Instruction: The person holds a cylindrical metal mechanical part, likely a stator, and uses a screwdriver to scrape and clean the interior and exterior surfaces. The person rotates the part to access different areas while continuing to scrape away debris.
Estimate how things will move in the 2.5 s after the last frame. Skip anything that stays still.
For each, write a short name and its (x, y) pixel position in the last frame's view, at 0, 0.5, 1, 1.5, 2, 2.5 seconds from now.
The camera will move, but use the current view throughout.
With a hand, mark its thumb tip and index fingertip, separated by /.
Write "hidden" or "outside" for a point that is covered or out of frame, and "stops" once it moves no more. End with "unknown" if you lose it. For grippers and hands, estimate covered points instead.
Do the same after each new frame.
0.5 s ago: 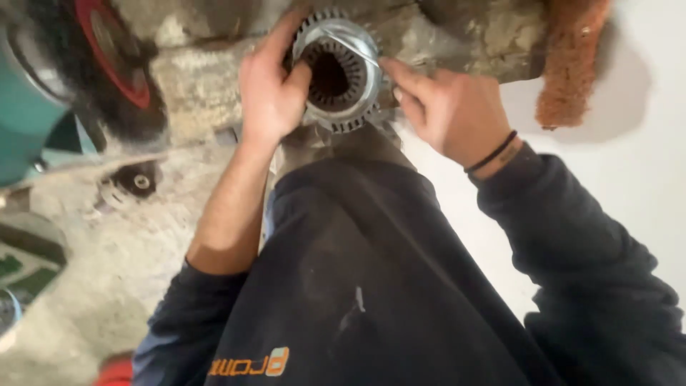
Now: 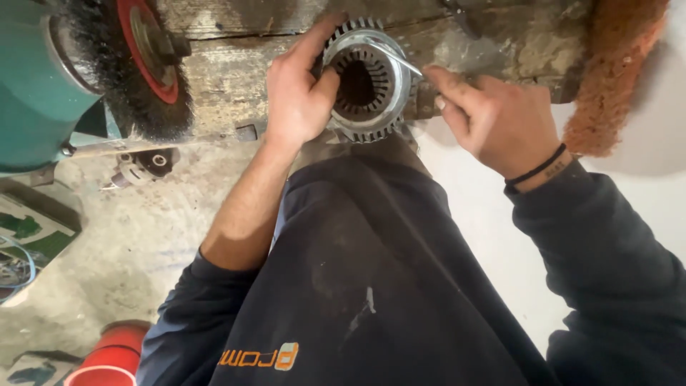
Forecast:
finned cylindrical metal stator: (366, 80) (364, 77) (362, 83) (362, 80) (360, 96) (376, 51)
screwdriver with black and orange handle: (422, 74) (426, 60) (389, 127) (409, 140) (430, 21) (450, 30)
left hand: (328, 72)/(335, 12) (334, 69)/(335, 15) (298, 49)/(324, 24) (310, 88)/(306, 40) (351, 150)/(302, 64) (412, 3)/outside
right hand: (444, 100)/(426, 65) (439, 93)/(422, 59) (413, 145)/(390, 113) (441, 154)/(420, 122) (419, 102)/(429, 32) (415, 42)/(353, 70)

